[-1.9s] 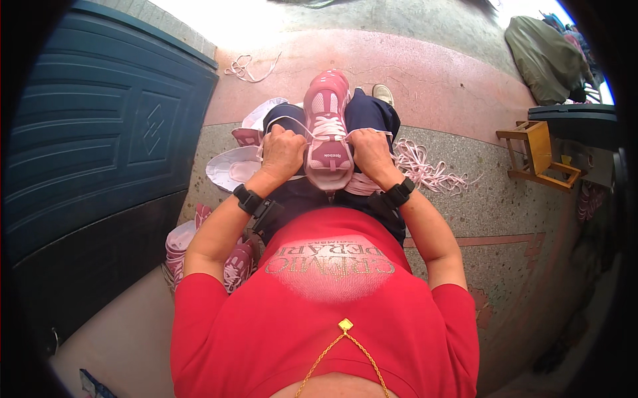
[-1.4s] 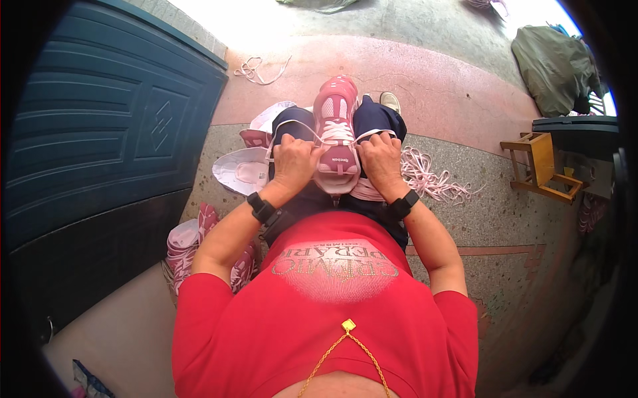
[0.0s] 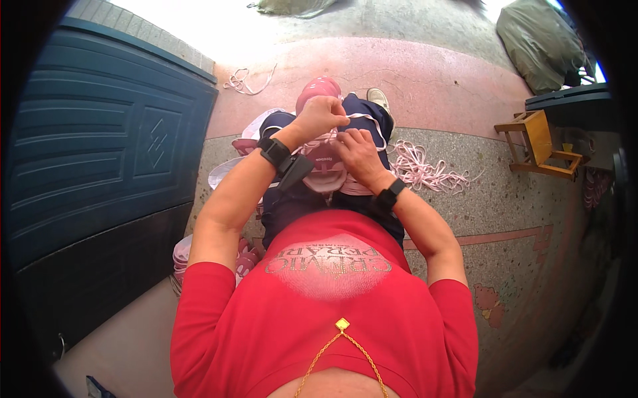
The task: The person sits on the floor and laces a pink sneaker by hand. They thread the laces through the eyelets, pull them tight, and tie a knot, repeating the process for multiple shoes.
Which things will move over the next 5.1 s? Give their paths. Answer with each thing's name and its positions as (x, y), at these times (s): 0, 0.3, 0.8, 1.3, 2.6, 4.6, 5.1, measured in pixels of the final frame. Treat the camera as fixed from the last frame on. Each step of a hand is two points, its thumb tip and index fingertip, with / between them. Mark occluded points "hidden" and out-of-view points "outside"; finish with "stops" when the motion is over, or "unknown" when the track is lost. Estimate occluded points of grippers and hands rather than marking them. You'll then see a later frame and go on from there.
pale pink shoelace: (329, 135) (386, 139) (320, 134) (319, 133) (319, 136) (322, 135) (351, 144)
left hand: (346, 123)/(340, 119) (347, 132)/(345, 131) (305, 146)/(302, 138) (290, 135)/(295, 124) (279, 134)/(283, 140) (313, 139)/(305, 138) (340, 138)/(337, 135)
right hand: (337, 150)/(333, 143) (569, 120)/(556, 131) (323, 163)/(324, 161) (309, 152)/(312, 148) (351, 145)/(353, 149) (345, 153)/(339, 147) (424, 113)/(419, 99)

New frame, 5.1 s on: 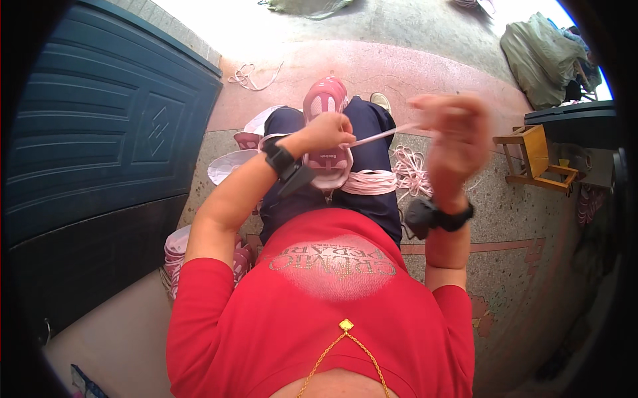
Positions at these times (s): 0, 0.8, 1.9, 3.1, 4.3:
pale pink shoelace: (363, 140) (330, 132) (328, 149) (325, 137) (333, 137)
left hand: (348, 136)/(345, 133) (301, 133)/(302, 122) (351, 135)/(352, 135) (293, 151)/(292, 149) (307, 157)/(307, 152)
right hand: (442, 114)/(439, 101) (315, 153)/(320, 148) (369, 91)/(372, 113) (356, 151)/(358, 153) (352, 153)/(354, 151)

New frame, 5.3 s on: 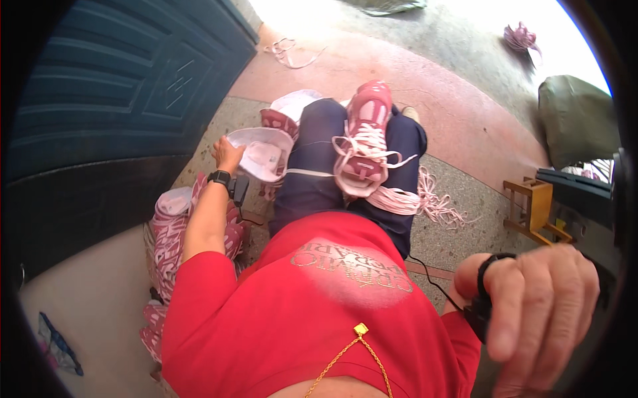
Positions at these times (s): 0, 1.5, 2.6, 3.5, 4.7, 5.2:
pink sneaker upper stack: (365, 139) (365, 139) (358, 164) hidden (320, 84) (320, 84)
pink sneaker upper stack: (260, 153) (300, 93) (361, 132) (354, 105) (343, 114) (363, 122)
left hand: (244, 146)/(227, 139) (279, 112)/(284, 112) (347, 158)/(349, 143) (326, 134)/(328, 110) (331, 155)/(327, 129) (356, 175)/(355, 158)
right hand: (564, 341)/(557, 359) (304, 113)/(314, 126) (381, 167)/(371, 167) (374, 126)/(371, 125) (391, 127)/(377, 116) (379, 146)/(387, 138)

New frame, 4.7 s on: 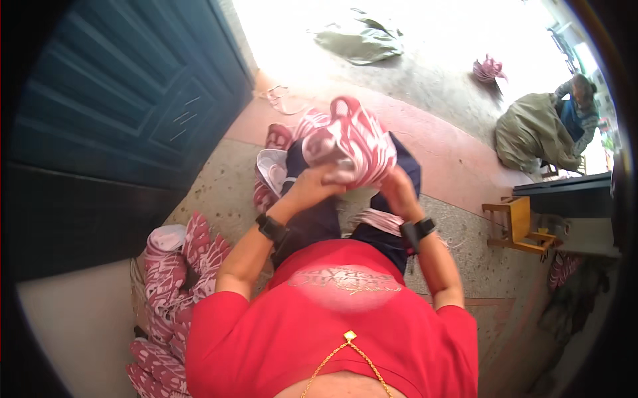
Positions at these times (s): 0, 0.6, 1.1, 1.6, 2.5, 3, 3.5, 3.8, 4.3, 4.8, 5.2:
pink sneaker upper stack: (351, 147) (360, 158) (361, 162) (364, 159) (362, 162) (362, 162) (362, 162) (362, 162) (362, 162) (358, 165) (358, 166)
pale pink shoelace: hidden hidden hidden hidden hidden (392, 213) (379, 181) (389, 183) (375, 158) (364, 153) (364, 151)
left hand: (339, 183)/(334, 162) (355, 206)/(354, 190) (349, 171)/(337, 167) (360, 180)/(370, 166) (353, 174)/(350, 171) (387, 212)/(383, 209) (333, 165)/(338, 167) (325, 151)/(328, 155) (375, 157)/(371, 162) (357, 151)/(357, 144) (356, 150)/(359, 142)
right hand: (387, 159)/(375, 152) (375, 178)/(381, 172) (372, 179)/(377, 172) (377, 182)/(376, 177) (391, 190)/(392, 185) (396, 211)/(396, 210) (424, 194)/(425, 194) (453, 211)/(454, 211) (372, 159)/(364, 156) (373, 157)/(373, 159) (368, 153)/(368, 157)

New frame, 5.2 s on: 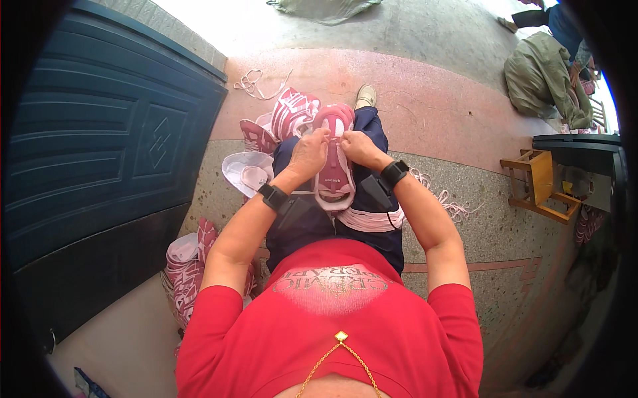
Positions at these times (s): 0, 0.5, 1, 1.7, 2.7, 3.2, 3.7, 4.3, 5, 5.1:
pale pink shoelace: (336, 139) (336, 139) (334, 141) (328, 136) (366, 192) (328, 147) (344, 139) (338, 138) (343, 140) (343, 139)
left hand: (324, 142)/(327, 131) (324, 141)/(326, 130) (323, 142)/(326, 131) (321, 139)/(324, 126) (49, 259)/(56, 264) (201, 127)/(200, 117) (341, 142)/(342, 145) (335, 138)/(334, 134) (342, 148)/(333, 148) (341, 149)/(333, 148)
right hand: (341, 139)/(344, 143) (343, 141)/(345, 145) (340, 143)/(345, 146) (332, 139)/(331, 136) (575, 270)/(576, 267) (494, 156)/(491, 151) (350, 147)/(351, 147) (345, 140)/(346, 140) (347, 150)/(345, 146) (346, 149)/(344, 145)

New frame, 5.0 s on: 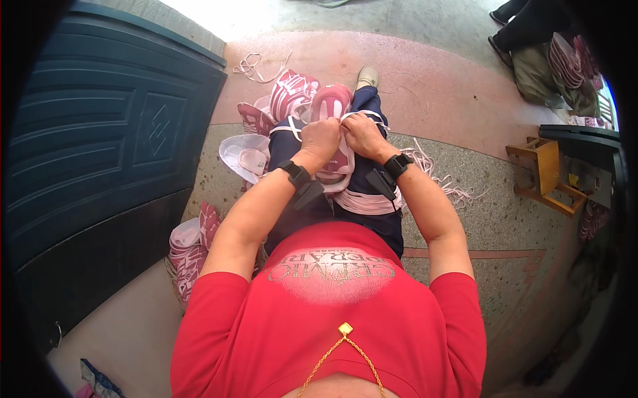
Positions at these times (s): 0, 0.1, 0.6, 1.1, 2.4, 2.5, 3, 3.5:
pale pink shoelace: (342, 120) (342, 119) (331, 127) (320, 115) (324, 120) (322, 119) (333, 129) (335, 142)
left hand: (340, 128)/(331, 129) (339, 129)/(331, 129) (291, 138)/(293, 130) (308, 124)/(308, 127) (317, 130)/(318, 127) (317, 129)/(318, 126) (379, 177)/(377, 172) (331, 131)/(333, 128)
right hand: (346, 131)/(344, 127) (345, 130)/(343, 126) (305, 192)/(302, 189) (324, 116)/(333, 116) (325, 131)/(327, 132) (324, 131)/(327, 131) (379, 127)/(375, 140) (340, 124)/(328, 120)

